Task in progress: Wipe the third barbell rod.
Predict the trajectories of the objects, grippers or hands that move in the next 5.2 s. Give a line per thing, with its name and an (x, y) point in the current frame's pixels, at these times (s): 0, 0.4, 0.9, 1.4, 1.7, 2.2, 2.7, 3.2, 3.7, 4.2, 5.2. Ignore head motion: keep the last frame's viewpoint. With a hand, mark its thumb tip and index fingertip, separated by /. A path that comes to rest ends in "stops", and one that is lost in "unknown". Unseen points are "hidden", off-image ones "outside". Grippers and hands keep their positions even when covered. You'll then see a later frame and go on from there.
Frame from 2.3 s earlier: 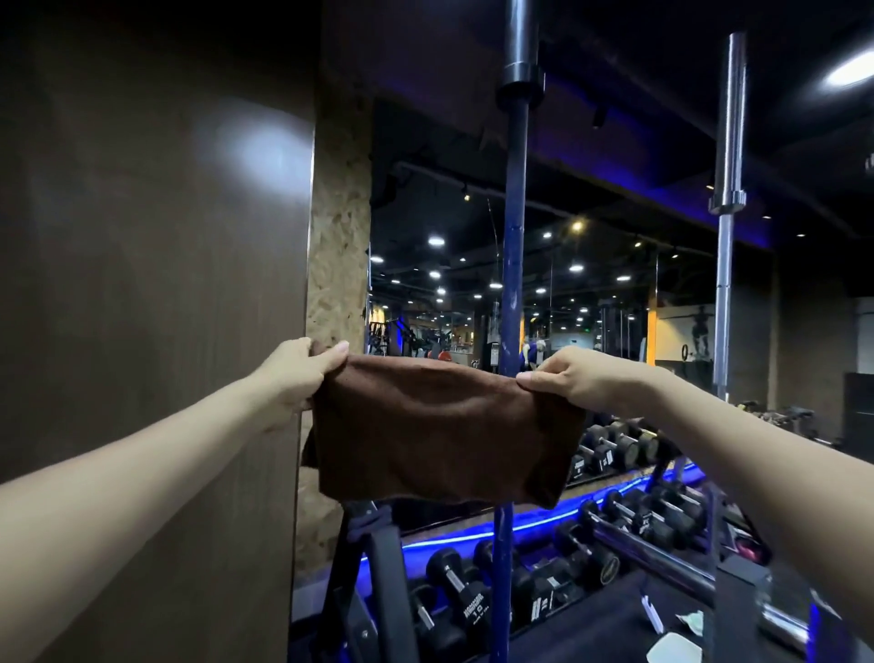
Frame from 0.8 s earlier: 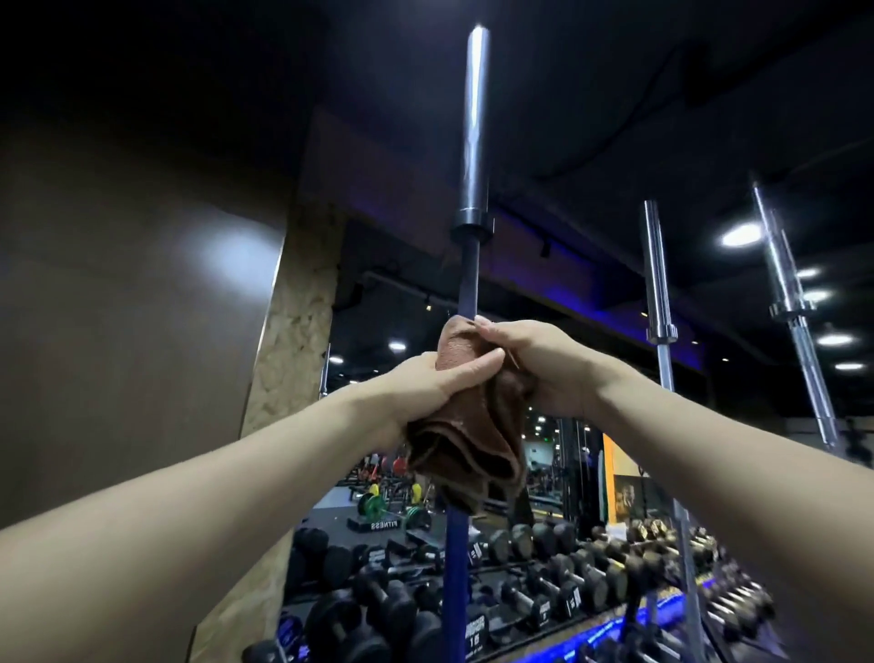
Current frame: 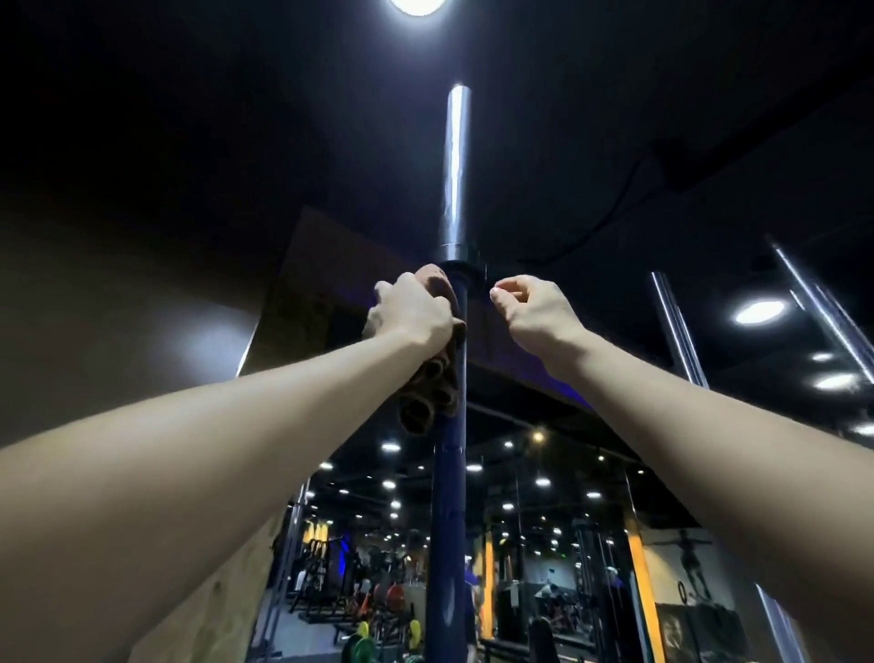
brown cleaning cloth: (432, 362) (443, 417) (466, 347) (464, 355) (435, 531) (472, 433) (471, 453) (472, 471) (472, 518) (472, 575) (467, 497)
left hand: (437, 296)/(413, 288) (463, 355)/(447, 339) (466, 385)/(458, 340) (463, 403)/(447, 343) (468, 428)/(446, 381) (488, 449)/(462, 387) (496, 462)/(449, 411) (477, 505)/(442, 432) (482, 551)/(442, 476) (490, 598)/(444, 520) (479, 519)/(441, 480)
right hand: (486, 287)/(483, 294) (468, 312)/(478, 321) (463, 323)/(467, 319) (463, 343)/(461, 343) (467, 344)/(474, 347) (467, 351)/(472, 355) (470, 350)/(469, 349) (459, 372)/(470, 369) (468, 380)/(466, 380) (469, 405)/(467, 403) (454, 418)/(462, 436)

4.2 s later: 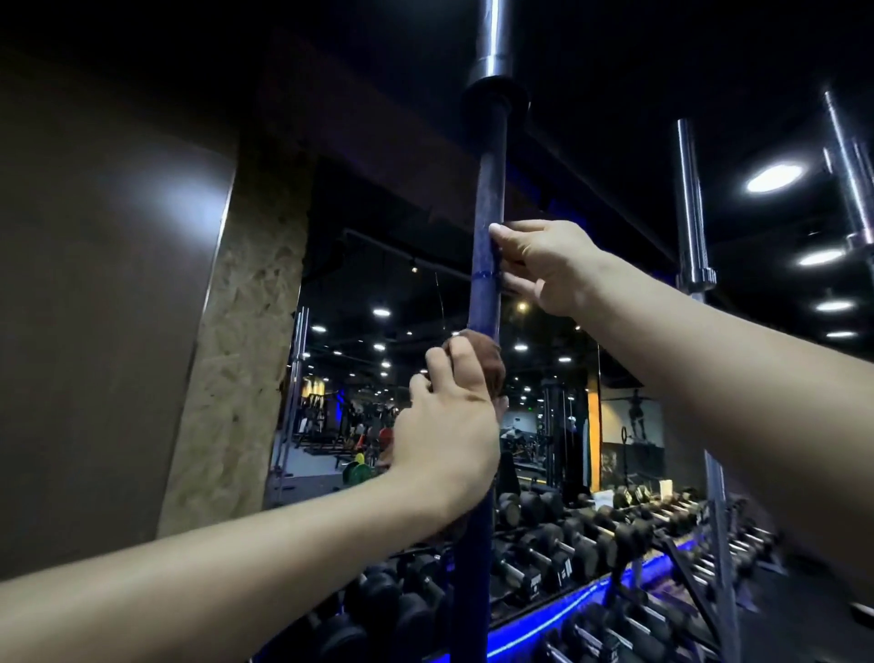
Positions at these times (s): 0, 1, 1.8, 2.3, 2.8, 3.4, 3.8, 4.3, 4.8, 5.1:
brown cleaning cloth: (483, 372) (481, 312) (481, 418) (472, 439) (469, 463) (471, 490) (480, 410) (480, 478) (473, 435) (481, 571)
left hand: (499, 389)/(459, 330) (491, 330)/(456, 297) (499, 425)/(450, 374) (496, 445)/(450, 395) (493, 470)/(449, 430) (491, 503)/(446, 456) (501, 437)/(455, 378) (508, 404)/(453, 394) (483, 352)/(450, 337) (488, 519)/(441, 454)
right hand: (485, 229)/(482, 229) (468, 244)/(475, 261) (481, 290)/(476, 289) (487, 328)/(486, 326) (483, 357)/(476, 356) (484, 356)/(478, 366) (481, 353)/(475, 363) (479, 354)/(468, 358) stops

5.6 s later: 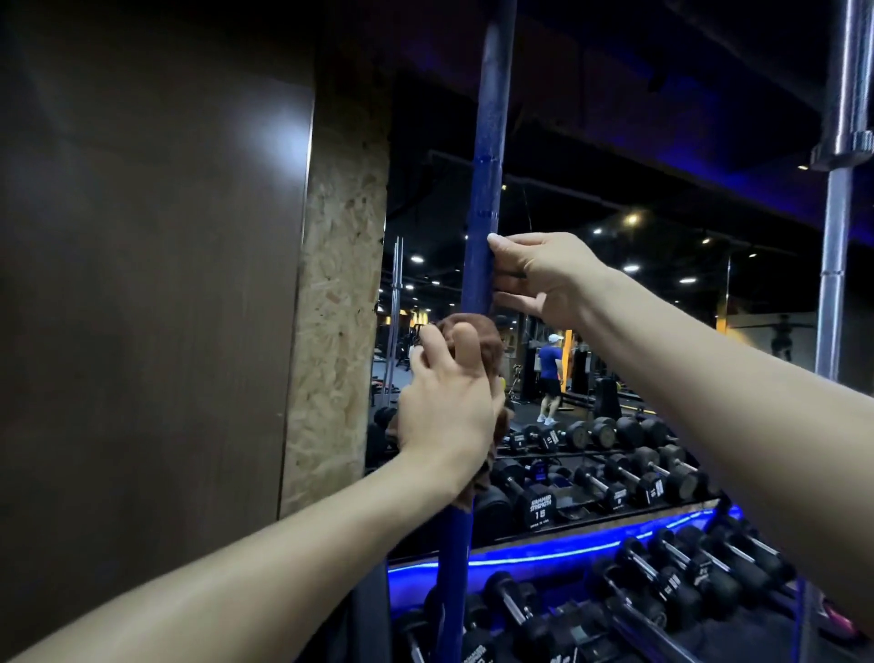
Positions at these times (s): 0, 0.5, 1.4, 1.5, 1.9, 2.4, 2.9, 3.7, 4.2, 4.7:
brown cleaning cloth: (481, 376) (485, 352) (486, 340) (483, 395) (481, 358) (477, 426) (467, 534) (473, 425) (478, 415) (458, 571)
left hand: (498, 363)/(463, 335) (494, 341)/(461, 303) (503, 279)/(455, 244) (493, 334)/(449, 301) (497, 284)/(452, 259) (488, 354)/(443, 325) (482, 465)/(434, 433) (489, 360)/(444, 338) (485, 350)/(441, 325) (482, 495)/(446, 460)
right hand: (483, 239)/(479, 248) (478, 236)/(474, 246) (475, 222)/(475, 242) (471, 233)/(470, 245) (470, 234)/(471, 241) (471, 259)/(470, 258) (469, 301)/(468, 302) (474, 305)/(473, 312) (468, 317)/(477, 343) (475, 344)/(470, 346)

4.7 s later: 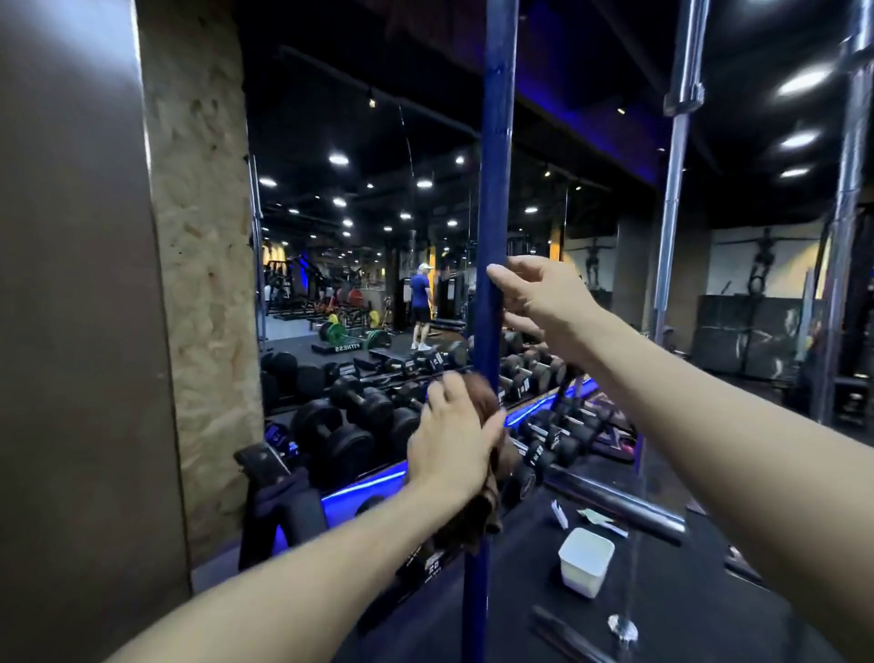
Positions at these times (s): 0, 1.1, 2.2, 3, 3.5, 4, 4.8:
brown cleaning cloth: (489, 465) (478, 563) (488, 554) (483, 656) (471, 660) (486, 640) outside
left hand: (500, 401)/(454, 379) (497, 505)/(452, 482) (500, 497)/(453, 476) (498, 582)/(451, 557) (498, 595)/(449, 563) (502, 581)/(453, 553) (502, 658)/(456, 624)
right hand: (486, 268)/(482, 270) (485, 331)/(488, 350) (480, 405)/(478, 402) (485, 411)/(483, 408) (478, 443)/(480, 443) (481, 454)/(481, 453) (480, 501)/(474, 499)

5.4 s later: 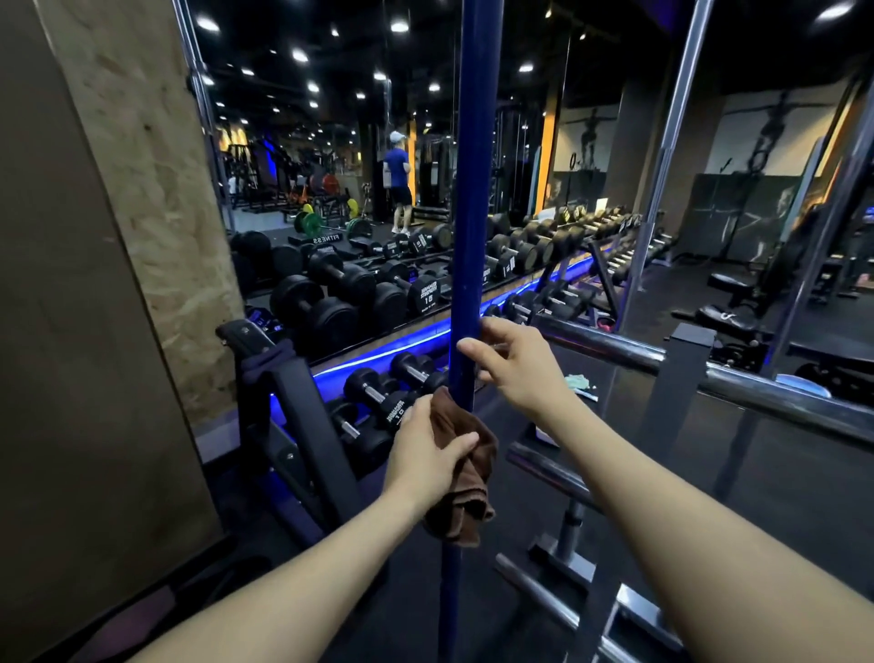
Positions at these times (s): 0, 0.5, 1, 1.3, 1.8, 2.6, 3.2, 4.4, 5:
brown cleaning cloth: (463, 472) (462, 461) (463, 468) (458, 503) (462, 546) (465, 501) (463, 501) (461, 542) (462, 528)
left hand: (475, 434)/(449, 399) (480, 424)/(449, 402) (487, 437)/(445, 420) (476, 485)/(429, 447) (476, 518)/(442, 483) (474, 474)/(439, 447) (475, 474)/(438, 446) (474, 514)/(435, 481) (476, 501)/(437, 467)
right hand: (457, 339)/(454, 332) (467, 343)/(459, 343) (463, 361)/(457, 368) (453, 406)/(453, 393) (456, 406)/(464, 386) (451, 429)/(457, 414) (455, 429)/(456, 417) (458, 449)/(459, 432) (472, 467)/(467, 465)

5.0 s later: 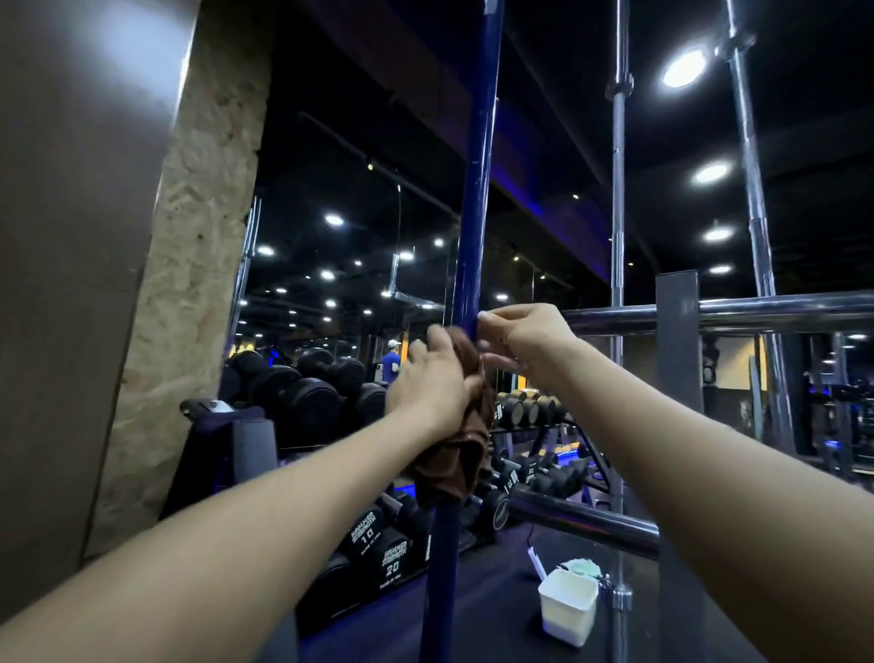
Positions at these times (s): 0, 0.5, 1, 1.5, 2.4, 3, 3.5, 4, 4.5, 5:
brown cleaning cloth: (462, 431) (455, 394) (472, 260) (432, 287) (428, 350) (427, 363) (437, 464) (443, 517) (435, 490) (439, 562)
left hand: (481, 370)/(435, 335) (412, 280)/(446, 329) (414, 330)/(422, 332) (448, 402)/(448, 405) (430, 501)/(439, 500) (430, 509)/(444, 503) (430, 566)/(437, 535) (431, 582)/(442, 563) (430, 576)/(441, 559) (421, 581)/(436, 580)
right hand: (476, 317)/(470, 326) (443, 324)/(441, 331) (487, 229)/(499, 201) (442, 268)/(502, 256) (422, 316)/(491, 274) (432, 329)/(438, 272) (429, 411)/(420, 370) (429, 460)/(424, 415) (418, 445)/(426, 430) (429, 507)/(441, 493)

